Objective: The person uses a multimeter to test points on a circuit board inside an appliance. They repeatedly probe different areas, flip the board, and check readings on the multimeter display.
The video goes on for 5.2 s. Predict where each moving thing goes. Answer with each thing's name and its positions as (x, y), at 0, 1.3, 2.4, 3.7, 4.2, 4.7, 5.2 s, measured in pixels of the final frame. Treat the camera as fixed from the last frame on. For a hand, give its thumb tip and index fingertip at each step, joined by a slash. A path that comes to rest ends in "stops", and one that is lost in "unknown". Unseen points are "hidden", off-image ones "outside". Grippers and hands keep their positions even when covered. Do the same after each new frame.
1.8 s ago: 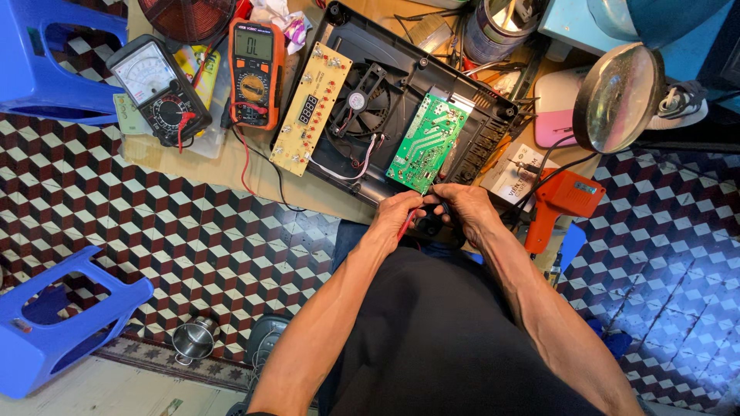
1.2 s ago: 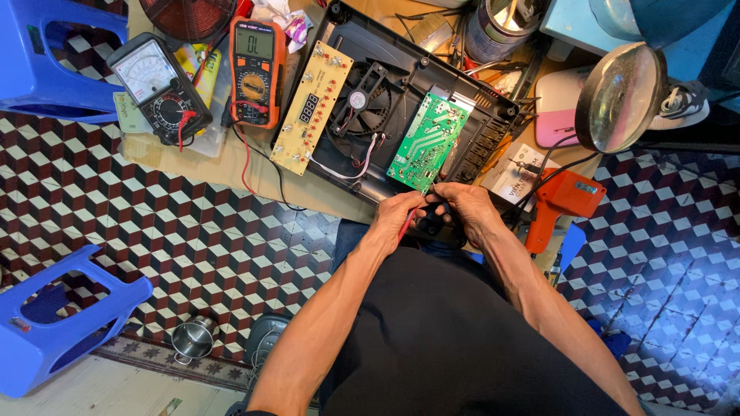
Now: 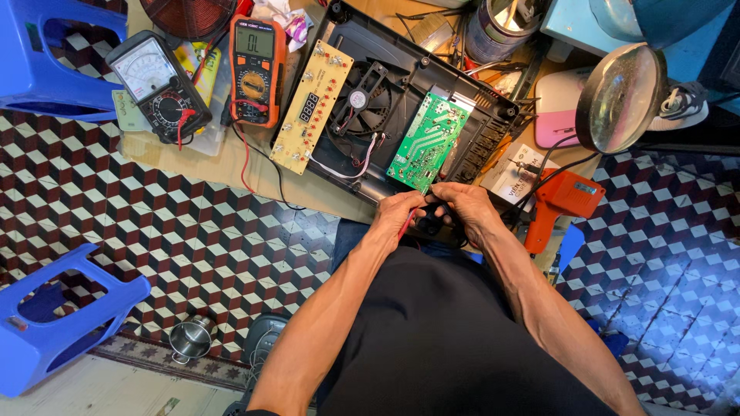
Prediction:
right hand: (438, 188)/(431, 189) (435, 193)/(432, 195) (437, 195)/(432, 198) stops

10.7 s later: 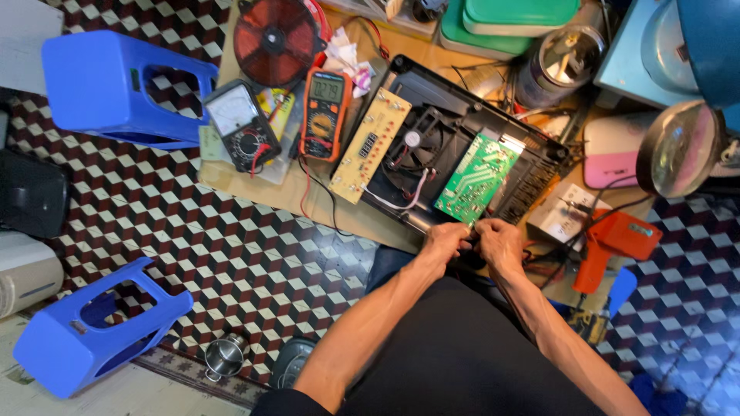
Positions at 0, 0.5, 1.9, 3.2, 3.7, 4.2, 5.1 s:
green circuit board with heatsink: (478, 177) (478, 177) (474, 176) (442, 153) stops
small metal hand tool: hidden hidden (492, 193) (463, 222) (453, 215) (447, 210) (448, 208)
left hand: (466, 231)/(470, 230) (461, 228)/(464, 226) (469, 227)/(438, 188) (410, 196)/(422, 196) stops
right hand: (477, 221)/(472, 223) (476, 223)/(470, 225) (496, 224)/(492, 225) (471, 228)/(473, 217) (457, 218)/(464, 209) (452, 211)/(460, 206) (454, 208)/(461, 205)

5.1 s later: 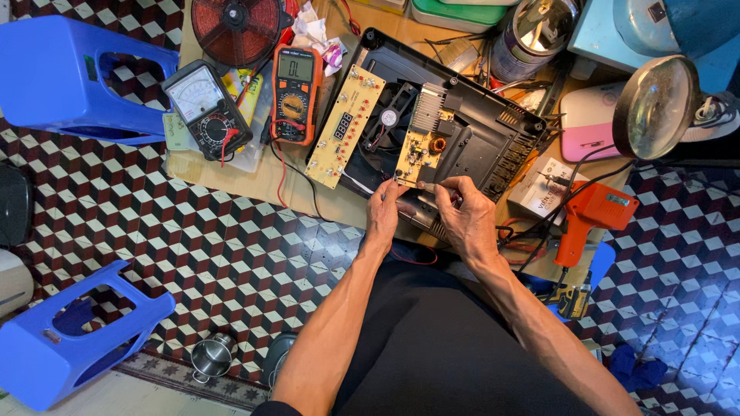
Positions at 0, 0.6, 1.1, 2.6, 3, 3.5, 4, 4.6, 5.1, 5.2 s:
green circuit board with heatsink: (423, 138) (425, 137) (425, 139) (421, 139) (424, 139) (451, 148) (460, 156) stops
small metal hand tool: (431, 188) (430, 190) (426, 193) (464, 186) (487, 185) (500, 176) (492, 171) stops
left hand: (392, 181)/(403, 180) (394, 182)/(405, 179) (395, 183)/(404, 179) (394, 185)/(401, 181) (397, 185)/(403, 181) (427, 197)/(425, 184) (444, 213)/(433, 193) (441, 211)/(449, 211) stops
right hand: (438, 188)/(444, 185) (427, 198)/(432, 184) (420, 198)/(430, 188) (465, 188)/(467, 180) (488, 186)/(490, 185) (504, 188)/(509, 175) (489, 198)/(493, 210) (472, 221)/(478, 215) (481, 229)/(470, 227) (477, 238)/(464, 242)

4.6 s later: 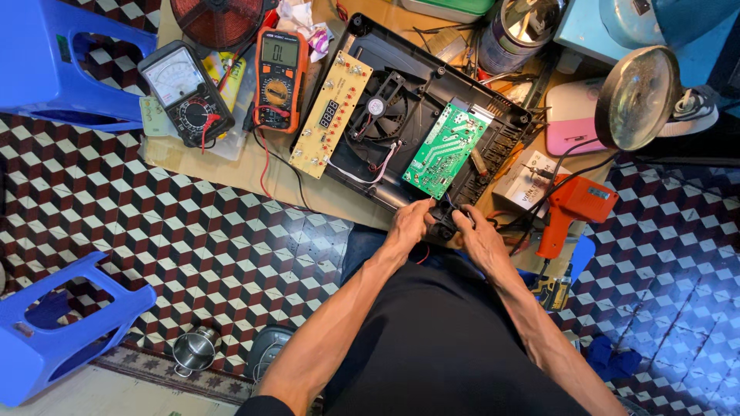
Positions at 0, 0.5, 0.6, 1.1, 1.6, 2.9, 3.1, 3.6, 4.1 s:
right hand: (457, 213)/(463, 207) (465, 221)/(455, 219) (461, 230)/(449, 235) (456, 198)/(448, 198) (450, 200)/(445, 201) stops

